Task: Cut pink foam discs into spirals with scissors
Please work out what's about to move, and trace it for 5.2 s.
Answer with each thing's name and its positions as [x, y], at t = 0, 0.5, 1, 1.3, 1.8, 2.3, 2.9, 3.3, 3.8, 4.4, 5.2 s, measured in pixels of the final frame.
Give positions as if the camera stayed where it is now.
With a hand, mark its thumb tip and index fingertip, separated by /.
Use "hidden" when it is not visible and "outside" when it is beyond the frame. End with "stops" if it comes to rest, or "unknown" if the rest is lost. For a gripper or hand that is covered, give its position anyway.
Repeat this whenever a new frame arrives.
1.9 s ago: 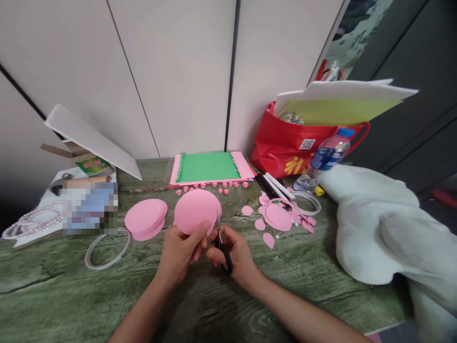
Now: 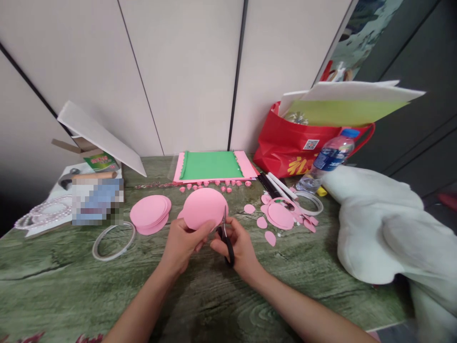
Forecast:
left hand: [216, 223]/[207, 237] [213, 217]/[206, 235] [218, 225]/[214, 239] [218, 225]/[210, 242] [215, 221]/[208, 234] [216, 223]/[206, 237] [214, 219]/[205, 233] [214, 219]/[210, 225] [217, 222]/[211, 240] stops

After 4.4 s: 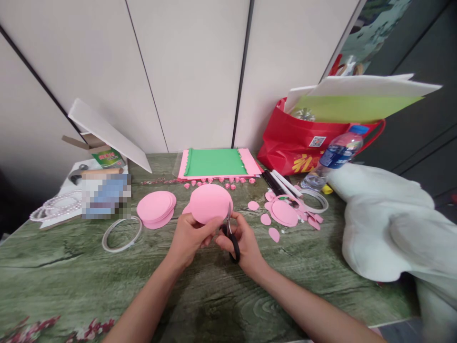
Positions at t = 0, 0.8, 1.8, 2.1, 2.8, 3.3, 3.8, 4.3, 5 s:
left hand: [223, 221]/[215, 235] [223, 220]/[216, 236] [221, 218]/[214, 231] [221, 219]/[214, 230] [219, 215]/[214, 226] [222, 221]/[214, 234] [221, 219]/[211, 229] stops

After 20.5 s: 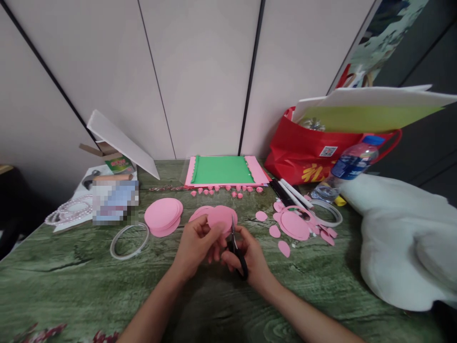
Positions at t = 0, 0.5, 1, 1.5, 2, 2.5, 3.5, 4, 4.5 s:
right hand: [220, 253]/[227, 235] [221, 253]/[227, 232] [220, 253]/[228, 233] [218, 258]/[226, 236] [220, 256]/[227, 235] [217, 258]/[227, 239] [220, 258]/[225, 247] [219, 257]/[226, 249] [221, 259]/[225, 243]

